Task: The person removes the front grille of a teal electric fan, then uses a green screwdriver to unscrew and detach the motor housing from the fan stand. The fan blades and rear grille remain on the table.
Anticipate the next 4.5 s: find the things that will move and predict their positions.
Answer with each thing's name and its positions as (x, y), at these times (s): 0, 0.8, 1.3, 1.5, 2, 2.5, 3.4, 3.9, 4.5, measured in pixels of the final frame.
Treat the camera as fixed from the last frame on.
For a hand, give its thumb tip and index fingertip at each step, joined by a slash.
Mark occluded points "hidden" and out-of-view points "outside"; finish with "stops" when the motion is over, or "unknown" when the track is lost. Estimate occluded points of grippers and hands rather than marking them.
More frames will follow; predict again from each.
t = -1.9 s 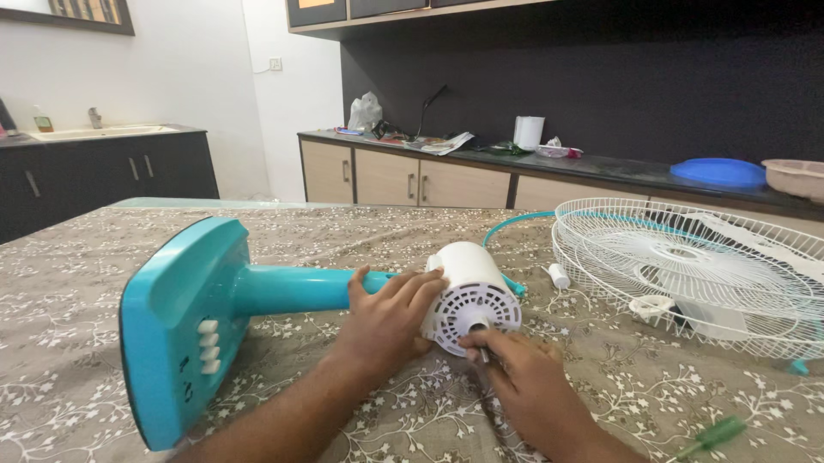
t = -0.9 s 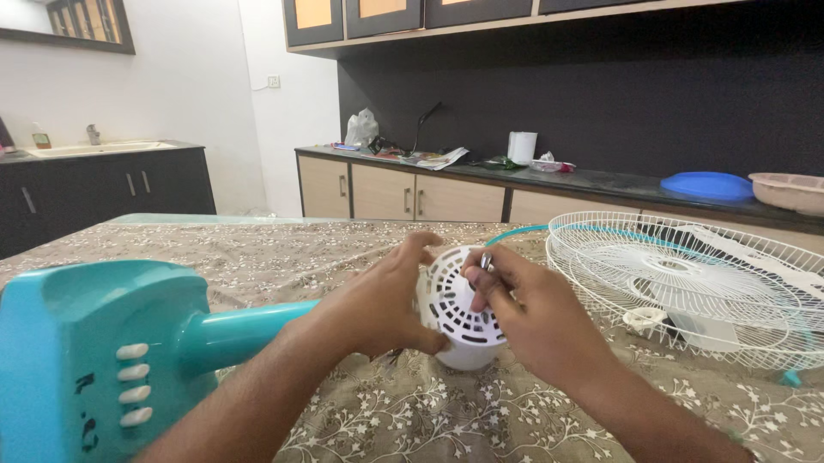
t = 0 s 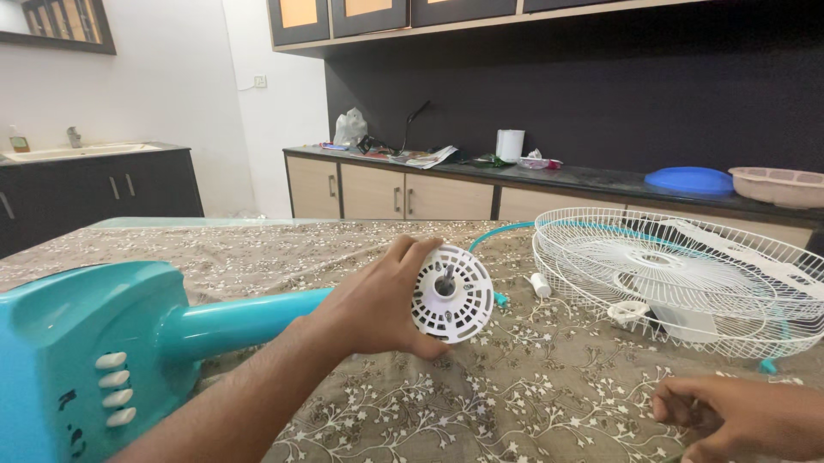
green screwdriver: hidden (541, 238) (511, 243) (503, 250) (499, 252) (482, 252) (474, 252) stops
left hand: (437, 355)/(432, 242) (417, 343)/(433, 228) (431, 351)/(430, 238) (432, 354)/(433, 237) (431, 361)/(430, 240) (428, 354)/(426, 238) stops
right hand: (681, 456)/(677, 430) (534, 236)/(535, 234) (512, 240)/(507, 231) (501, 252)/(495, 241) (495, 255)/(488, 248) (476, 260)/(477, 234) (472, 252)/(466, 222) (471, 263)/(461, 224) (469, 264)/(458, 226)

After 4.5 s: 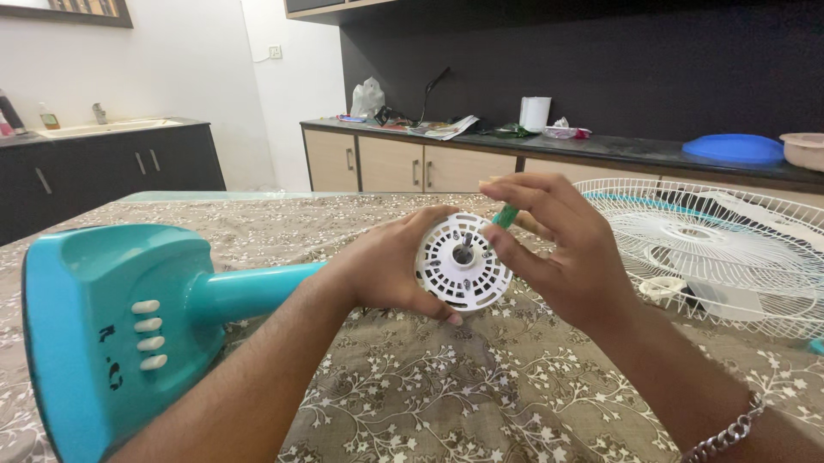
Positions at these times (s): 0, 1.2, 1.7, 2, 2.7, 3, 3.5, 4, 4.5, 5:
green screwdriver: (501, 223) (500, 223) (506, 225) (507, 224) (509, 224) (512, 206) (514, 244) (504, 242) (508, 243) (500, 242)
right hand: (495, 235)/(484, 194) (508, 231)/(503, 197) (496, 223)/(496, 191) (498, 227)/(498, 194) (500, 230)/(504, 198) (525, 203)/(531, 161) (483, 264)/(488, 255) (486, 253)/(496, 248) (476, 259)/(498, 258) (488, 249)/(503, 242)

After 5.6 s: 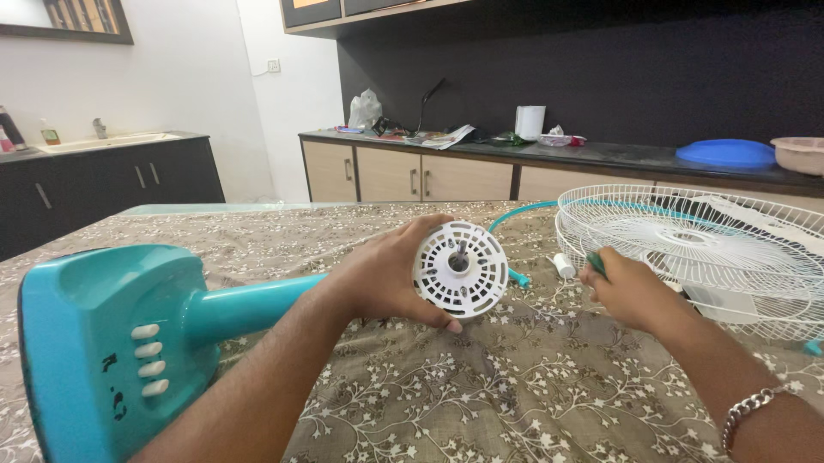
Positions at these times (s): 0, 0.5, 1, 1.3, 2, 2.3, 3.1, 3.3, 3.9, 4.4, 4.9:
green screwdriver: (597, 262) (604, 304) (582, 197) (522, 204) (495, 222) (492, 221) (446, 207) (442, 208) (436, 213) (468, 204) (461, 207)
right hand: (581, 271)/(592, 274) (588, 317)/(600, 311) (611, 167)/(587, 201) (555, 168)/(533, 188) (509, 208)/(504, 207) (498, 208)/(500, 208) (431, 210)/(426, 182) (427, 210)/(411, 167) (432, 228)/(412, 183) (454, 205)/(451, 160) (450, 210)/(442, 171)

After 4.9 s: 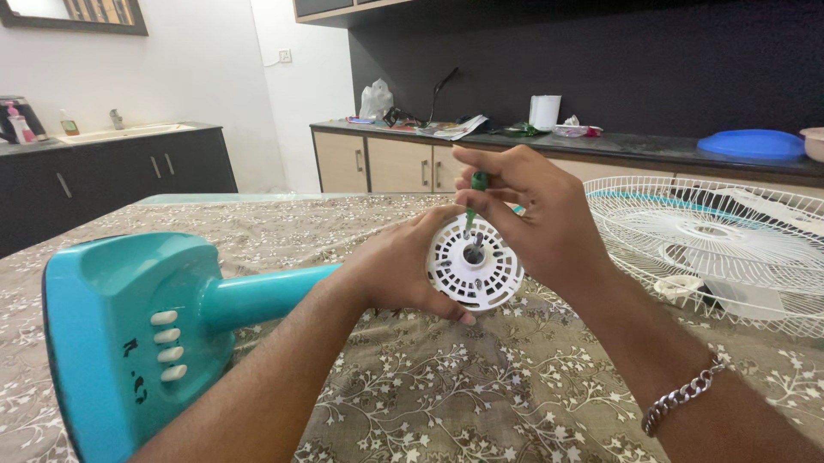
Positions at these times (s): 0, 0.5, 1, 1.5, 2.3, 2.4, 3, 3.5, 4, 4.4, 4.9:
green screwdriver: (475, 197) (476, 200) (482, 202) (477, 199) (497, 191) (496, 192) (500, 194) (480, 200) (493, 206) (488, 201) (489, 201)
right hand: (464, 199)/(456, 159) (467, 206)/(457, 163) (477, 205)/(466, 164) (474, 204)/(462, 158) (489, 189)/(497, 140) (486, 193)/(495, 144) (486, 192)/(505, 151) (473, 205)/(468, 164) (484, 209)/(473, 169) (485, 204)/(475, 160) (486, 202)/(477, 152)

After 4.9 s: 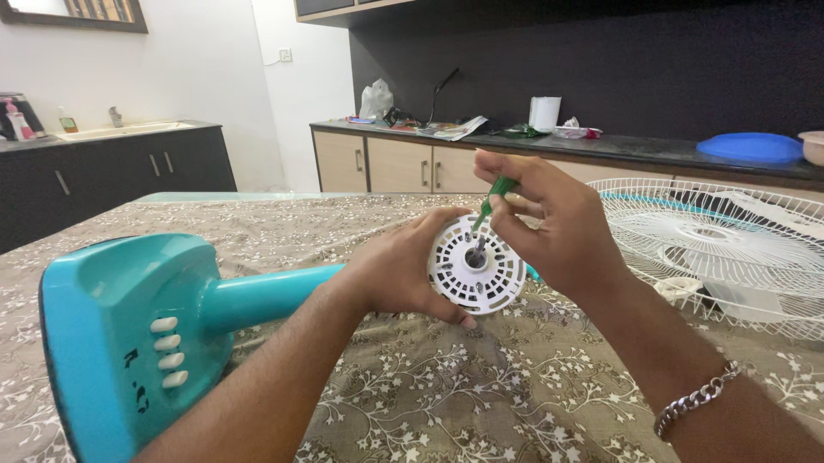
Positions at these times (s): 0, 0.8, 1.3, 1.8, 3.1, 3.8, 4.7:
right hand: (488, 203)/(480, 153) (485, 208)/(473, 155) (488, 211)/(474, 162) (491, 203)/(482, 158) (476, 217)/(474, 166) (494, 209)/(484, 155) (486, 207)/(482, 155)

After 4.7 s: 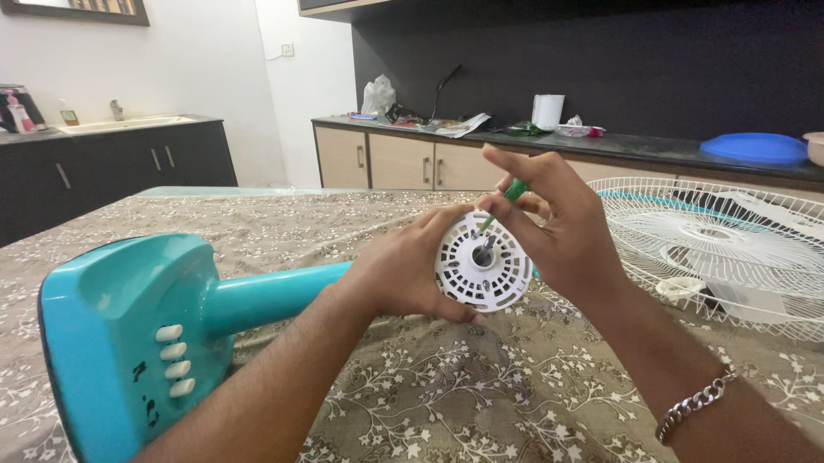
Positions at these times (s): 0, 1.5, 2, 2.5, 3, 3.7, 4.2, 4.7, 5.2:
green screwdriver: (503, 203) (506, 206) (510, 196) (534, 186) (491, 205) (480, 208) (573, 187) (627, 295) (652, 305)
right hand: (491, 204)/(489, 152) (487, 210)/(489, 168) (504, 196)/(502, 159) (531, 158)/(523, 146) (467, 246)/(486, 230) (471, 246)/(485, 231) (553, 217)/(566, 222) (606, 314)/(611, 314) (627, 322)/(634, 318)

